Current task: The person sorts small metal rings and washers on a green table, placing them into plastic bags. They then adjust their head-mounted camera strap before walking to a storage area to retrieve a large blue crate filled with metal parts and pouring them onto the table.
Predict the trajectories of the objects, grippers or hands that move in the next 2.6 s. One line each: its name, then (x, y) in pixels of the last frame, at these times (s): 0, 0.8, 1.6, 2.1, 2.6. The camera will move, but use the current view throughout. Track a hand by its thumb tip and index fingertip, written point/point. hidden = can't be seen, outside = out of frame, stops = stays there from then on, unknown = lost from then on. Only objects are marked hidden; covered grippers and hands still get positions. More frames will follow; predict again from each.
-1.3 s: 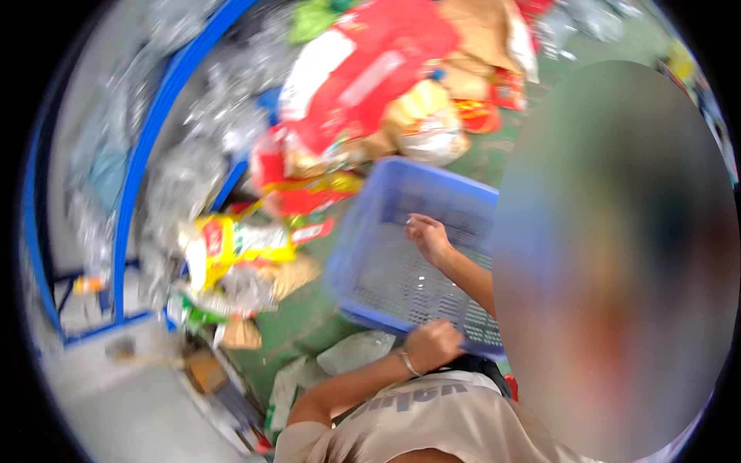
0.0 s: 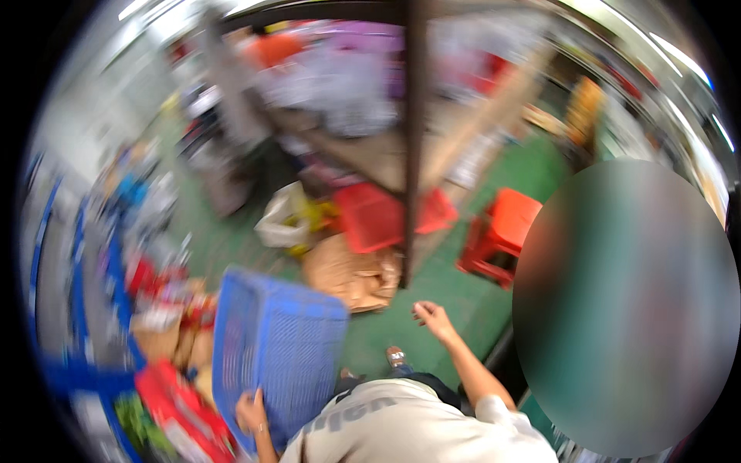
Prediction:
large blue plastic crate: (278, 353) (206, 294) (142, 201) (131, 164) (137, 146)
left hand: (259, 391)/(255, 399) (197, 303)/(194, 302) (148, 221)/(151, 223) (137, 180)/(138, 183) (141, 160)/(142, 161)
right hand: (421, 306)/(419, 304) (249, 229)/(249, 229) (146, 182)/(153, 175) (137, 149)/(141, 144) (141, 133)/(144, 130)

